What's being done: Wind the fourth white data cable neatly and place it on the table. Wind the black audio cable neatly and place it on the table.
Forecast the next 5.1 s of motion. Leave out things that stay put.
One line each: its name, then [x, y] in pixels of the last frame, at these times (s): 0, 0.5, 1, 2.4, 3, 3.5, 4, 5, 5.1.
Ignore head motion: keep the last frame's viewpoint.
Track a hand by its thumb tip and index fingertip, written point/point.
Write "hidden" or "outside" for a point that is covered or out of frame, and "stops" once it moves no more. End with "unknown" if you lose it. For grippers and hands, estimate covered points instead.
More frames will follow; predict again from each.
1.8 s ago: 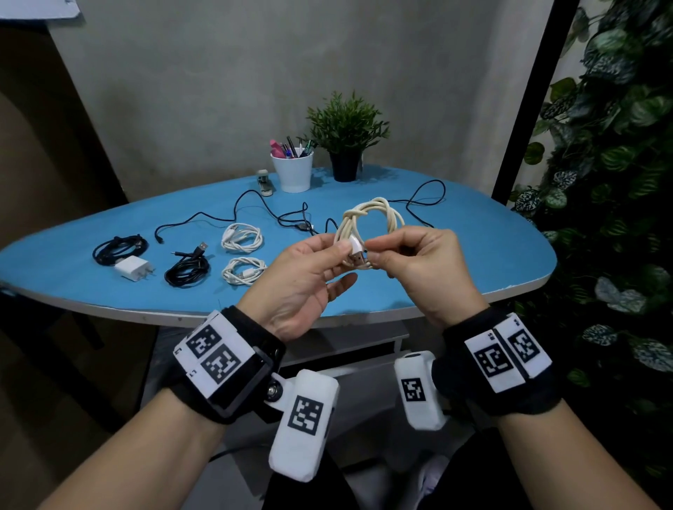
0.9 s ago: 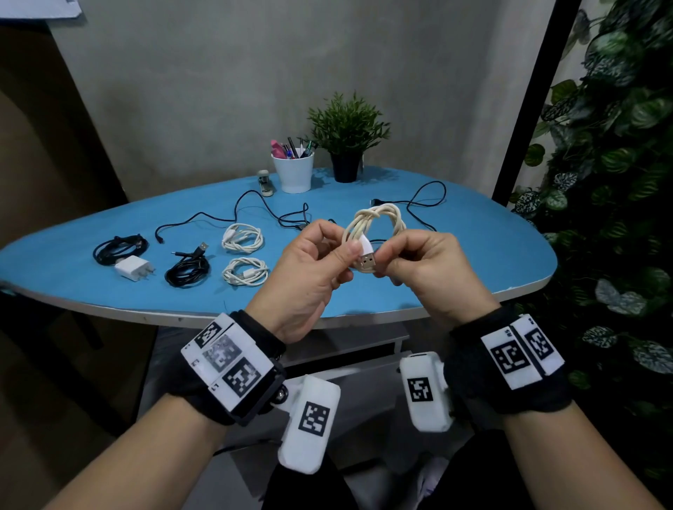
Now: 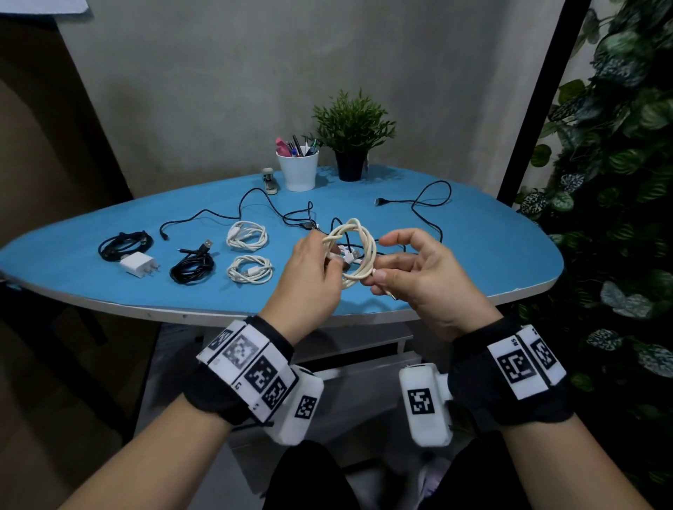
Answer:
off-white coiled data cable: [351, 250] [373, 258] [359, 274] [291, 250] [301, 258] stops
short black audio cable: [308, 222] [308, 222] [308, 222] [283, 171] [370, 141] [405, 190] [401, 248] [388, 219] [383, 219]
left hand: [338, 252]/[336, 254] [365, 261]/[372, 269] [348, 259]/[353, 289] [293, 265]/[284, 237] [335, 213]/[336, 221] [339, 209]/[343, 213] [380, 246]/[381, 232] [346, 226]/[351, 238] [336, 225]/[342, 237]
right hand: [370, 275]/[379, 247] [388, 262]/[388, 253] [374, 273]/[372, 270] [364, 140]/[356, 147] [433, 125]/[421, 131] [441, 198]/[430, 206] [387, 247]/[378, 253] [440, 200]/[434, 205] [444, 196]/[439, 199]

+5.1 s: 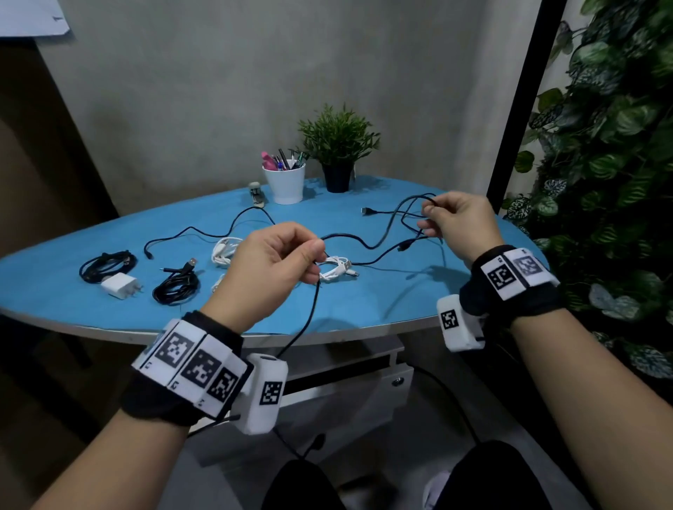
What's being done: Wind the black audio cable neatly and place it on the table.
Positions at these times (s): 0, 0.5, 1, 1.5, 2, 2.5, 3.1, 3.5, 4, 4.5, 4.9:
short black audio cable: [357, 239] [336, 226] [366, 273] [347, 259] [355, 269] [391, 292] [358, 286] [393, 262] [386, 262] [351, 294] [357, 289]
left hand: [317, 242]/[323, 254] [281, 228]/[288, 242] [313, 302]/[311, 310] [330, 270]/[330, 276] [323, 281]/[325, 286] [353, 326]/[351, 340] [323, 270]/[326, 276] [337, 323]/[356, 333] [344, 292]/[342, 306] [335, 261]/[346, 287] [328, 263]/[328, 276]
right hand: [427, 207]/[422, 211] [426, 205]/[427, 208] [450, 177]/[437, 170] [400, 225]/[389, 213] [373, 243]/[373, 284] [419, 223]/[398, 223] [361, 266]/[380, 307] [409, 214]/[393, 228] [377, 258]/[377, 275] [360, 260]/[351, 283] [371, 269]/[362, 270]

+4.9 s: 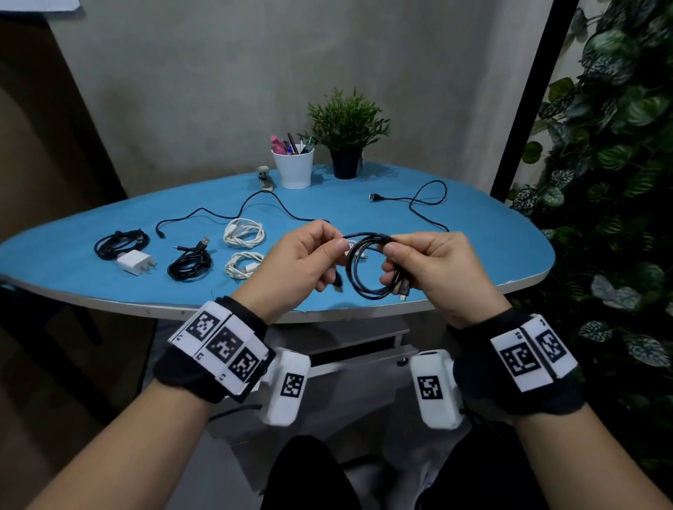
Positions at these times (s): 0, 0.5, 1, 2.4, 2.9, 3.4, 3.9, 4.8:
short black audio cable: [371, 265] [363, 270] [372, 261] [368, 266] [372, 257] [370, 256] [369, 252] [373, 247]
left hand: [344, 240]/[344, 252] [338, 236]/[348, 245] [371, 255]/[365, 260] [361, 274]/[353, 277] [344, 251]/[339, 259] [328, 253]/[329, 251] [344, 240]/[334, 237] [349, 231]/[354, 260]
right hand: [385, 247]/[377, 246] [372, 254]/[366, 253] [383, 241]/[379, 242] [382, 250]/[368, 244] [394, 244]/[388, 238] [390, 246]/[381, 238] [388, 246]/[387, 243] [389, 240]/[391, 235]

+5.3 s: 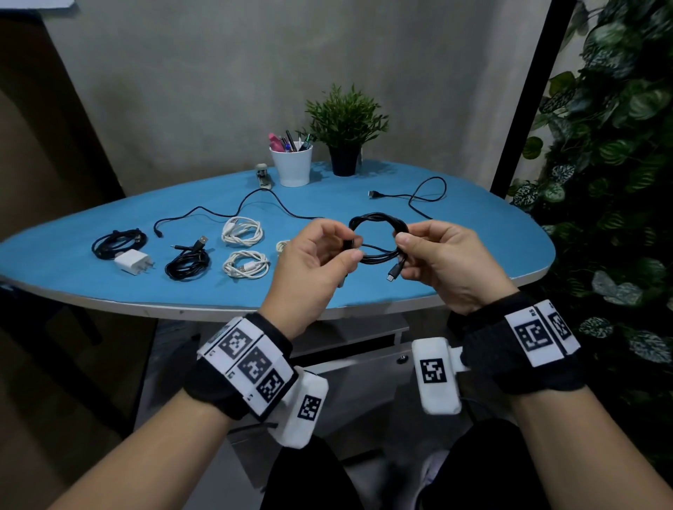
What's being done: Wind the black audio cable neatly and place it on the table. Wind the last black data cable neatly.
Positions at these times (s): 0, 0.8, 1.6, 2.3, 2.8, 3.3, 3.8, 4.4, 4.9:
short black audio cable: [376, 240] [361, 232] [371, 223] [362, 242] [311, 233] [265, 214] [273, 217] [284, 231] [284, 231]
long black data cable: [312, 218] [312, 218] [312, 218] [312, 218] [312, 218] [312, 218] [228, 163] [225, 135] [303, 107]
left hand: [359, 251]/[353, 236] [342, 240]/[329, 228] [355, 240]/[339, 227] [362, 259]/[341, 238] [294, 233]/[278, 225] [196, 212]/[194, 214] [210, 224]/[213, 213] [208, 127]/[209, 139] [234, 46]/[227, 29]
right hand: [394, 238]/[396, 237] [386, 239]/[394, 250] [384, 227]/[406, 217] [374, 244]/[375, 245] [326, 232]/[326, 237] [276, 207]/[280, 211] [281, 208]/[286, 211] [284, 192]/[282, 195] [313, 151]/[305, 165]

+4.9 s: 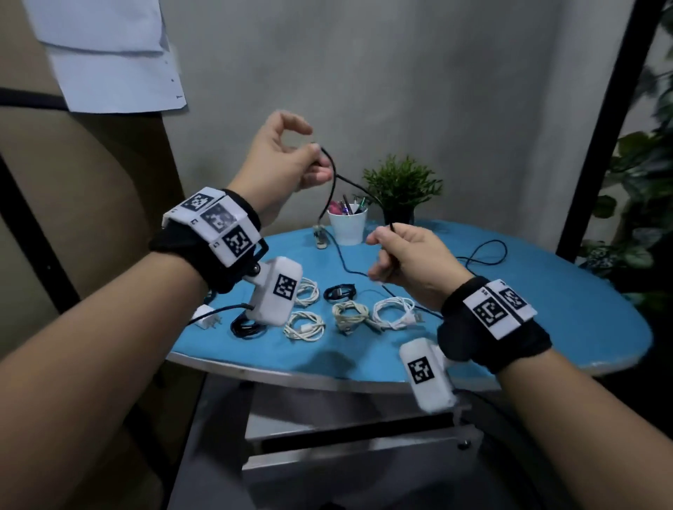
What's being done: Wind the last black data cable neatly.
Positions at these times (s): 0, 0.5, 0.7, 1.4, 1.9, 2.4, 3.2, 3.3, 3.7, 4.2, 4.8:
long black data cable: [384, 216] [469, 312] [485, 330] [496, 295] [531, 334] [500, 302] [536, 329] [525, 316] [519, 305] [542, 328] [506, 337]
left hand: [314, 145]/[310, 135] [445, 353]/[445, 362] [447, 356]/[447, 369] [454, 287]/[452, 290] [481, 388]/[479, 396] [466, 279]/[462, 278] [500, 373]/[507, 382] [493, 334]/[505, 341] [464, 292]/[472, 303] [513, 421]/[509, 426] [466, 297]/[474, 300]
right hand: [377, 229]/[369, 242] [517, 225]/[496, 222] [516, 253]/[494, 243] [535, 253]/[517, 287] [537, 249]/[521, 269] [501, 296]/[496, 341] [533, 283]/[520, 289] [522, 298]/[510, 307] [541, 283]/[530, 329] [539, 273]/[520, 283] [508, 326]/[521, 375]

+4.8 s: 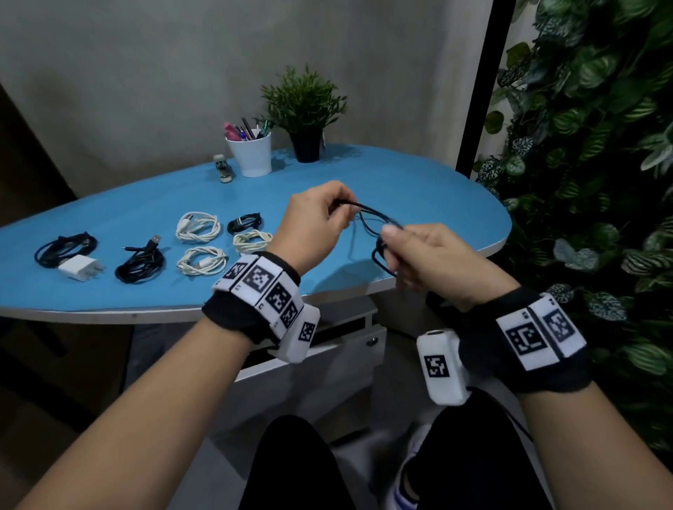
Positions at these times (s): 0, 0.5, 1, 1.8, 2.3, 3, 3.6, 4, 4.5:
long black data cable: [379, 233] [404, 198] [375, 228] [404, 207] [388, 214] [348, 251] [331, 257] [343, 252] [343, 233]
left hand: [349, 204]/[357, 206] [385, 274]/[388, 281] [358, 224]/[365, 228] [377, 296]/[374, 298] [348, 257]/[349, 262] [322, 247]/[339, 245] [311, 223]/[311, 263] [300, 238]/[307, 244] [296, 247]/[295, 251]
right hand: [379, 223]/[390, 264] [430, 141]/[411, 145] [387, 204]/[381, 232] [418, 162]/[390, 176] [368, 218]/[366, 225] [355, 206]/[360, 237] [340, 246]/[324, 240] [361, 231]/[347, 234] [362, 216]/[348, 221]

